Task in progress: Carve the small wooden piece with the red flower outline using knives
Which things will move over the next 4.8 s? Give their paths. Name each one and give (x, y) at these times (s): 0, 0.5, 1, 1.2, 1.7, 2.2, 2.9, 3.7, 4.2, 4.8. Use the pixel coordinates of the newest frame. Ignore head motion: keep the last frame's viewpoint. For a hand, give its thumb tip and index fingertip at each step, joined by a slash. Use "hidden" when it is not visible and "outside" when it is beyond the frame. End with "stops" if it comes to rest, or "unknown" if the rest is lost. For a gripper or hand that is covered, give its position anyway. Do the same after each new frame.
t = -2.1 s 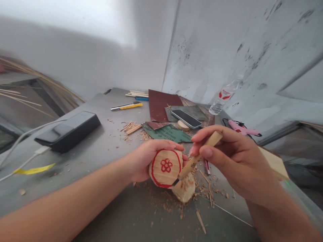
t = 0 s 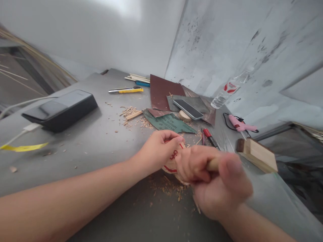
wooden-handled carving knife: (208, 165) (213, 158) (211, 160) (208, 152) (206, 142) (198, 141) (222, 159) (209, 159) (199, 151) (196, 154)
right hand: (219, 148)/(210, 184) (221, 138)/(213, 170) (231, 137)/(213, 181) (220, 131)/(214, 166) (219, 109)/(210, 150) (206, 111)/(208, 140) (245, 131)/(229, 175) (233, 141)/(205, 178) (215, 142)/(195, 177) (212, 137)/(196, 170)

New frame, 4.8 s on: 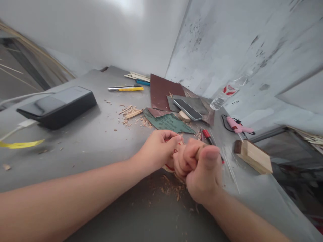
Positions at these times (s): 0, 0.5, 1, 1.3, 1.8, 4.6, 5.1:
wooden piece with red flower outline: (171, 161) (175, 158) (174, 157) (172, 158) (174, 156) stops
wooden-handled carving knife: (198, 155) (223, 158) (214, 167) (204, 149) hidden (203, 159) (220, 160)
right hand: (215, 138)/(196, 171) (275, 137)/(219, 172) (258, 166)/(210, 180) (236, 135)/(206, 163) unknown

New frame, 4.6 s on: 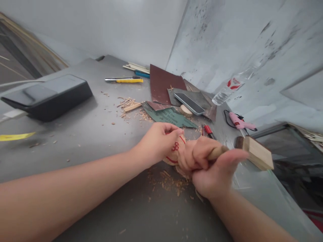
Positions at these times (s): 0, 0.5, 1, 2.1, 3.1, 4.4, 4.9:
wooden-handled carving knife: (209, 155) (230, 157) (236, 160) (232, 158) hidden (209, 162) (214, 162)
right hand: (249, 145)/(208, 167) (297, 130)/(229, 171) unknown

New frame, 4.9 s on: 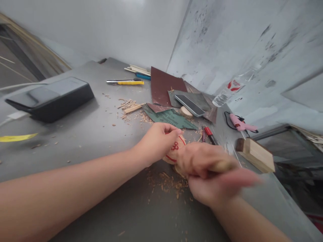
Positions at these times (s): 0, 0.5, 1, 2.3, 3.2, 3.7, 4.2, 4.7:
wooden piece with red flower outline: (174, 149) (174, 150) (173, 150) (183, 150) (174, 147) (177, 153) (183, 154) (180, 152)
wooden-handled carving knife: (212, 165) (224, 156) hidden (205, 122) (193, 134) (203, 139) (235, 148) (234, 175)
left hand: (182, 131)/(182, 139) (182, 130)/(181, 138) (184, 131)/(182, 137) (188, 139)/(191, 135) (181, 140)/(180, 132) (183, 146)/(182, 143) (187, 142)/(182, 144) (186, 139)/(185, 133)
right hand: (251, 175)/(202, 179) (277, 145)/(221, 168) unknown

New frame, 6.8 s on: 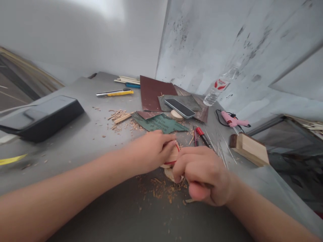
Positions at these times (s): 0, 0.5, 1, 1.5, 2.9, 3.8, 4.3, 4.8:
wooden-handled carving knife: (203, 183) (200, 169) (201, 163) (201, 184) (212, 167) (203, 177) (200, 171) (202, 168)
right hand: (193, 200)/(192, 192) (215, 188)/(199, 187) (207, 169)/(187, 174) (193, 213)/(191, 194) (211, 182)/(194, 181) (202, 206)/(203, 195) (213, 195)/(196, 189) unknown

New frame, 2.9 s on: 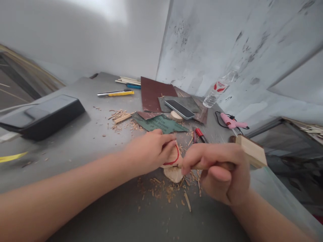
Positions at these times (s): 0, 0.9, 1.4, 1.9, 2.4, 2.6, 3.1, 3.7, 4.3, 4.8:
wooden-handled carving knife: (209, 166) (201, 176) (198, 170) (200, 167) (203, 164) (201, 156) (203, 141) (215, 147) (214, 149) (216, 146)
right hand: (208, 179)/(192, 180) (199, 202)/(201, 194) (210, 192)/(194, 188) unknown

